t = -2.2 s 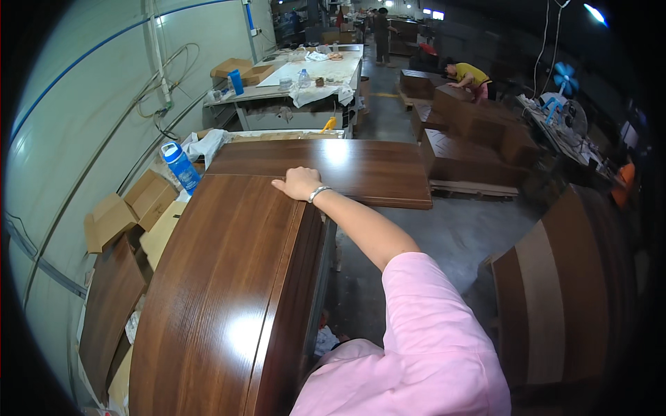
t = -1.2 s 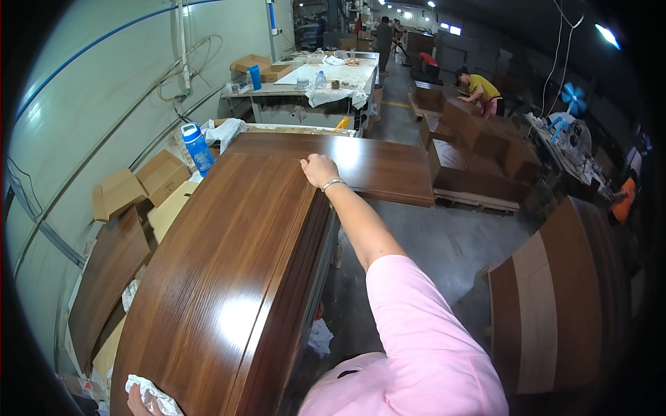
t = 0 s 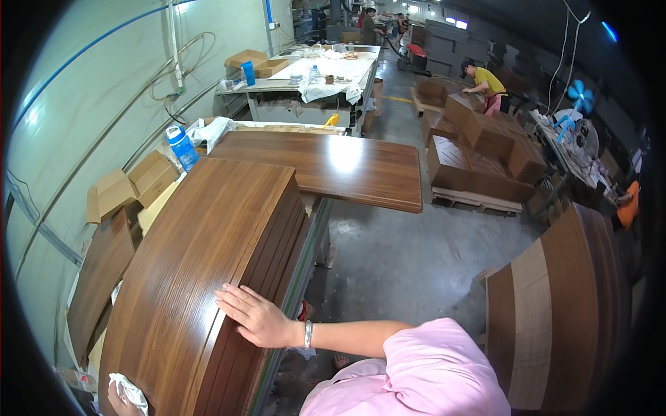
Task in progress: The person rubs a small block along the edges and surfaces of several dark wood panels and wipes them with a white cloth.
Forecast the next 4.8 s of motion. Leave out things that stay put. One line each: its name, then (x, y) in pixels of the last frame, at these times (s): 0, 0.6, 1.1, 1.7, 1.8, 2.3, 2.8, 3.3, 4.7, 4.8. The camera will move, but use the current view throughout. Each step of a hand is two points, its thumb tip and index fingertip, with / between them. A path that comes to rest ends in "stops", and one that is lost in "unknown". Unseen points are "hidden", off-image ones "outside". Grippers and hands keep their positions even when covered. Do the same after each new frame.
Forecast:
white cloth: (129, 392) (130, 391) (138, 390) (138, 415) stops
small brown sanding block: hidden hidden hidden hidden hidden hidden outside outside (159, 379) (159, 379)
right hand: (241, 329)/(218, 301) (220, 303)/(240, 311) (237, 299)/(252, 306) (189, 357)/(180, 348) (178, 370)/(170, 362) (173, 365)/(171, 355) outside outside (157, 378)/(155, 374) (156, 378)/(154, 374)

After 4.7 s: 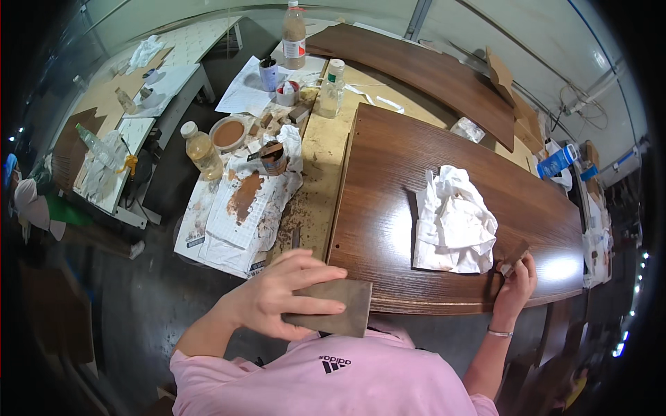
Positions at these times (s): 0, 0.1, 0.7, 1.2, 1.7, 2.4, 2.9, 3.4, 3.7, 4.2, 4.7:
gray-brown sanding sponge: (335, 307) (348, 234) (350, 91) (335, 85) (388, 98) (472, 132) (552, 173) (538, 168) (567, 265) (568, 219) (560, 287)
small brown sanding block: (513, 258) (513, 258) (512, 263) (494, 250) (494, 231) (559, 262) (561, 268) (559, 271) (558, 274) hidden hidden
left hand: (308, 310)/(336, 288) (323, 258)/(348, 229) (348, 95)/(348, 83) (340, 95)/(339, 82) (392, 100)/(390, 88) (488, 141)/(479, 129) (559, 183)/(554, 174) (549, 181)/(550, 170) (568, 266)/(578, 262) (570, 226)/(576, 225) (564, 288)/(571, 296)
right hand: (519, 260)/(516, 253) (520, 259)/(516, 252) (516, 262)/(512, 254) (495, 254)/(493, 249) (490, 242)/(487, 240) (557, 268)/(558, 264) (558, 276)/(561, 267) (557, 277)/(559, 269) (555, 282)/(559, 273) (562, 275)/(563, 268) (571, 290)/(571, 288)

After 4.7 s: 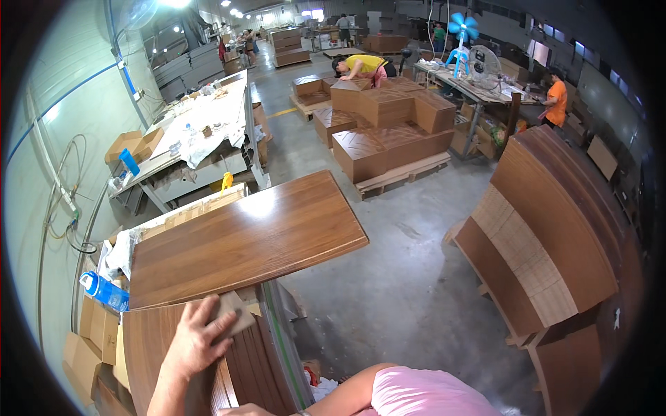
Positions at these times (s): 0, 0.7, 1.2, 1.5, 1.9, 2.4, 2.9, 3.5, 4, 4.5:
gray-brown sanding sponge: (231, 314) outside outside hidden hidden hidden (252, 403) (213, 279) (249, 388) outside
small brown sanding block: hidden (180, 392) (199, 380) (194, 333) (186, 323) (187, 372) (292, 287) (383, 304) (324, 320) (286, 357)
left hand: (227, 343)/(230, 316) outside outside unknown
right hand: outside (191, 398)/(189, 393) (194, 379)/(188, 373) (185, 330)/(182, 329) (176, 321)/(176, 323) (180, 369)/(180, 369) (290, 288)/(296, 296) (382, 305)/(383, 307) (322, 322)/(321, 323) (292, 357)/(286, 357)

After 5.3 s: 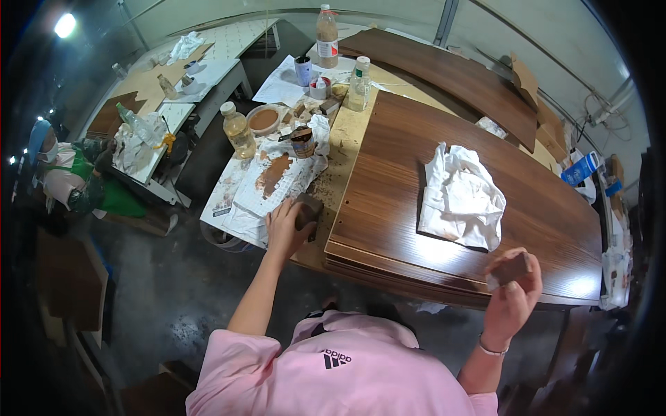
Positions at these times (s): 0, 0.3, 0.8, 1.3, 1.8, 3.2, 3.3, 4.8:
white cloth: (462, 198) (462, 198) (462, 198) (468, 189) (468, 189) (468, 188) (469, 188) (455, 183)
small brown sanding block: (509, 270) (458, 265) (340, 189) (349, 181) (373, 85) (334, 195) (339, 193) (490, 238)
left hand: (304, 220)/(293, 203) (333, 226)/(344, 214) (332, 213)/(345, 183) (333, 191)/(349, 170) (365, 93)/(376, 81) (315, 215)/(331, 197) (323, 204)/(338, 185) (465, 223)/(466, 230)
right hand: (512, 284)/(517, 252) (458, 286)/(447, 250) (423, 229)/(428, 181) (444, 215)/(456, 183) (442, 214)/(454, 183) (450, 207)/(460, 181) (449, 207)/(459, 180) (491, 248)/(487, 220)

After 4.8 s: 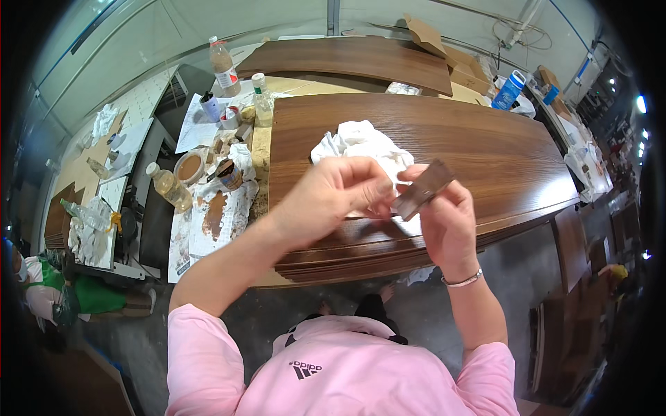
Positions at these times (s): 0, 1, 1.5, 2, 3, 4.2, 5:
white cloth: (361, 154) (301, 173) (273, 92) (278, 129) (288, 122) (201, 278) (222, 225)
small brown sanding block: (423, 189) (441, 193) (434, 191) (434, 191) (432, 191) (281, 98) (376, 92)
left hand: (386, 186)/(393, 193) (299, 197)/(315, 189) (279, 87)/(287, 80) (274, 155)/(294, 116) (316, 151)/(312, 126) (208, 272)/(205, 267) (229, 227)/(224, 219)
right hand: (427, 199)/(412, 174) (449, 196)/(441, 188) (440, 193)/(432, 187) (442, 193)/(433, 185) (439, 194)/(431, 188) (283, 105)/(288, 103) (377, 98)/(382, 97)

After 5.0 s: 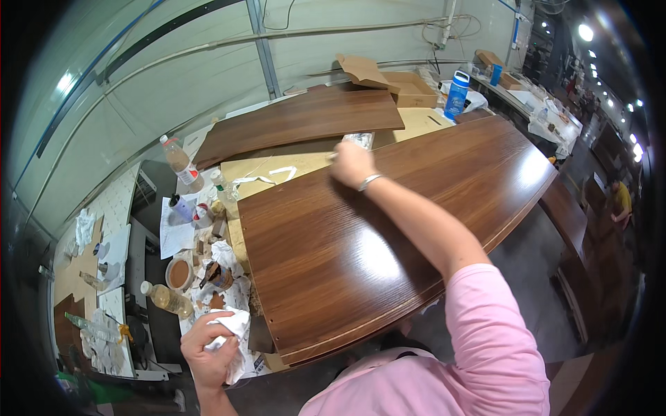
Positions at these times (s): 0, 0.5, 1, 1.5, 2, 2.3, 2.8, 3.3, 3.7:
white cloth: (231, 339) (314, 248) (368, 187) (364, 190) (427, 156) (460, 120) (463, 119) (404, 144) (317, 180)
small brown sanding block: (333, 157) (340, 157) (480, 120) (473, 120) (514, 131) stops
left hand: (238, 341)/(231, 334) (322, 253)/(315, 243) (393, 205)/(390, 192) (382, 209)/(379, 196) (445, 179)/(440, 164) (485, 130)/(481, 124) (486, 127)/(483, 122) (429, 145)/(421, 138) (353, 165)/(335, 166)
right hand: (336, 163)/(340, 160) (343, 160)/(345, 157) (480, 121)/(484, 121) (475, 121)/(476, 121) (513, 126)/(512, 130) stops

